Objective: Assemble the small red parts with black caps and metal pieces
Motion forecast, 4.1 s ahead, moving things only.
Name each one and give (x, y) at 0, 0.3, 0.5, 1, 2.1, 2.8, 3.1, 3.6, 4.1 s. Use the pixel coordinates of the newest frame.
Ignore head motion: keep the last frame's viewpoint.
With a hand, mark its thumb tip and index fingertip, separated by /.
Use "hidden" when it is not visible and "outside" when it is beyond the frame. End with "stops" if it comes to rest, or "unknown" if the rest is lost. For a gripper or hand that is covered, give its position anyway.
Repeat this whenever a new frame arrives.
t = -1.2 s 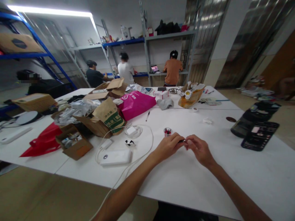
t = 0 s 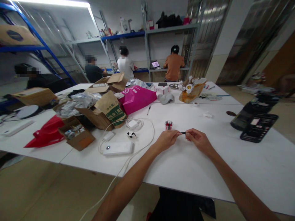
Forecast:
small black plug: (183, 133) (183, 132) (183, 132) (184, 132) (180, 136) (180, 139) (180, 137) (178, 137) (174, 138)
left hand: (181, 135)/(180, 138) (181, 136)/(181, 132) (179, 135)/(181, 133) (180, 136)/(181, 134) (184, 139)/(182, 136) (185, 134)/(184, 138) (184, 134)/(187, 136) (184, 141)/(183, 139) (174, 142)/(176, 138)
right hand: (186, 134)/(186, 136) (187, 133)/(187, 136) (188, 132)/(188, 137) (189, 131)/(189, 137) (185, 137)/(184, 134) (187, 137)/(186, 134) (190, 132)/(189, 130) (191, 132)/(192, 132) (190, 137)/(190, 136)

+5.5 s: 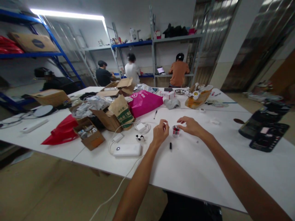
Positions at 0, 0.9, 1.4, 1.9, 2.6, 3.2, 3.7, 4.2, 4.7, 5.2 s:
small red plug: hidden hidden (176, 128) (177, 127) (190, 133) (192, 137) stops
left hand: (167, 124)/(167, 123) (170, 125)/(170, 124) (170, 126)/(170, 125) (172, 125)/(171, 124) (186, 136)/(186, 135) (188, 137)/(185, 138) (188, 137)/(184, 141) (186, 134)/(184, 139) (185, 131)/(182, 142) (186, 133)/(184, 141)
right hand: (177, 126)/(178, 124) (175, 126)/(176, 126) (176, 126)/(178, 126) (178, 121)/(179, 122) (195, 131)/(195, 134) (194, 132)/(195, 143) (194, 133)/(194, 143) (193, 134)/(191, 141) (193, 136)/(190, 141) (193, 135)/(195, 145)

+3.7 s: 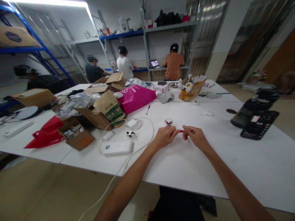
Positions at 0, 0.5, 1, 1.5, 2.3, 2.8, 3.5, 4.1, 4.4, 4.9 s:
small red plug: (180, 131) (179, 130) (178, 131) (179, 130) (178, 130) (178, 129) (174, 135) (171, 139) (170, 138) (166, 141)
left hand: (179, 131)/(175, 135) (176, 128)/(175, 134) (175, 125)/(172, 136) (177, 127)/(175, 136) (180, 129)/(177, 134) (180, 128)/(181, 130) (177, 138)/(178, 135) (171, 142)/(173, 139) (171, 141)/(172, 139) (172, 129)/(171, 129)
right hand: (183, 126)/(184, 137) (183, 128)/(181, 135) (182, 130)/(181, 135) (183, 129)/(185, 139) (181, 129)/(179, 132) (181, 130)/(180, 128) (194, 132)/(196, 132) (192, 136)/(191, 134) (191, 136)/(191, 134) (193, 133)/(193, 133)

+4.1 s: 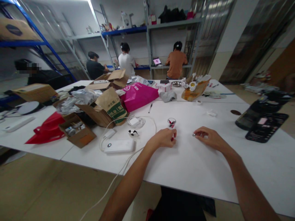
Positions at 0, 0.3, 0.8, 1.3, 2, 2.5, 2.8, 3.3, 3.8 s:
small red plug: hidden hidden hidden hidden (172, 120) (185, 129) (182, 132) (184, 130) (185, 130)
left hand: (174, 142)/(176, 139) (174, 141)/(175, 139) (176, 129)/(174, 129) (170, 121)/(170, 120) (168, 118)/(171, 117) (185, 128)/(184, 129) (186, 130)/(184, 131) (186, 132)/(185, 130) (182, 131)/(183, 134)
right hand: (195, 136)/(195, 135) (195, 136)/(195, 135) (197, 134)/(197, 133) (195, 136)/(194, 136) (200, 131)/(198, 129) (190, 132)/(189, 129) (181, 136)/(181, 134) (188, 129)/(187, 132) (189, 129)/(190, 137)

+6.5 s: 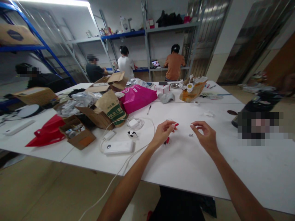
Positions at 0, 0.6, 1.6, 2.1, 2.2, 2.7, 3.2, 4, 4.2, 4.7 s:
small red plug: (176, 125) (175, 142) (172, 140) (166, 142) (166, 142) (166, 142) (166, 142) (166, 142) hidden hidden
small black plug: hidden hidden hidden hidden hidden hidden (171, 124) (175, 124) (179, 131) (181, 133)
tiny metal piece: (191, 125) (194, 134) stops
left hand: (176, 126)/(177, 125) (177, 146)/(177, 142) (171, 142)/(174, 140) (170, 121)/(170, 121) (169, 121)/(170, 121) (170, 123)/(173, 123) (172, 125)/(174, 124) (177, 125)/(177, 123) (181, 133)/(181, 132) (180, 134)/(182, 133)
right hand: (193, 126)/(193, 125) (195, 136)/(194, 135) (195, 135)/(194, 133) (198, 128)/(198, 128) (198, 128)/(198, 128) (197, 128)/(197, 129) (197, 129)/(198, 129) (194, 129)/(194, 127) (185, 133)/(185, 133) (184, 133)/(183, 138)

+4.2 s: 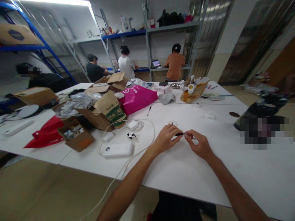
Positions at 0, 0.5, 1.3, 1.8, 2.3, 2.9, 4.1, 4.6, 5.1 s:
small black plug: (180, 134) (181, 136) (181, 134) (180, 134) (181, 140) (176, 138) (170, 141) (169, 145) (169, 145)
tiny metal piece: hidden hidden hidden hidden (186, 132) (199, 129) (198, 139) stops
left hand: (182, 137)/(182, 135) (181, 137)/(183, 136) (181, 137)/(181, 138) (184, 138)/(184, 136) (185, 137)/(185, 144) (180, 139)/(180, 136) (171, 139)/(174, 137) (172, 132)/(173, 132) (173, 125)/(173, 126)
right hand: (186, 137)/(186, 136) (184, 136)/(184, 141) (185, 136)/(185, 134) (185, 136)/(184, 134) (188, 134)/(187, 132) (200, 130)/(200, 129) (207, 132)/(208, 132) (205, 132)/(207, 133) (204, 132)/(206, 132)

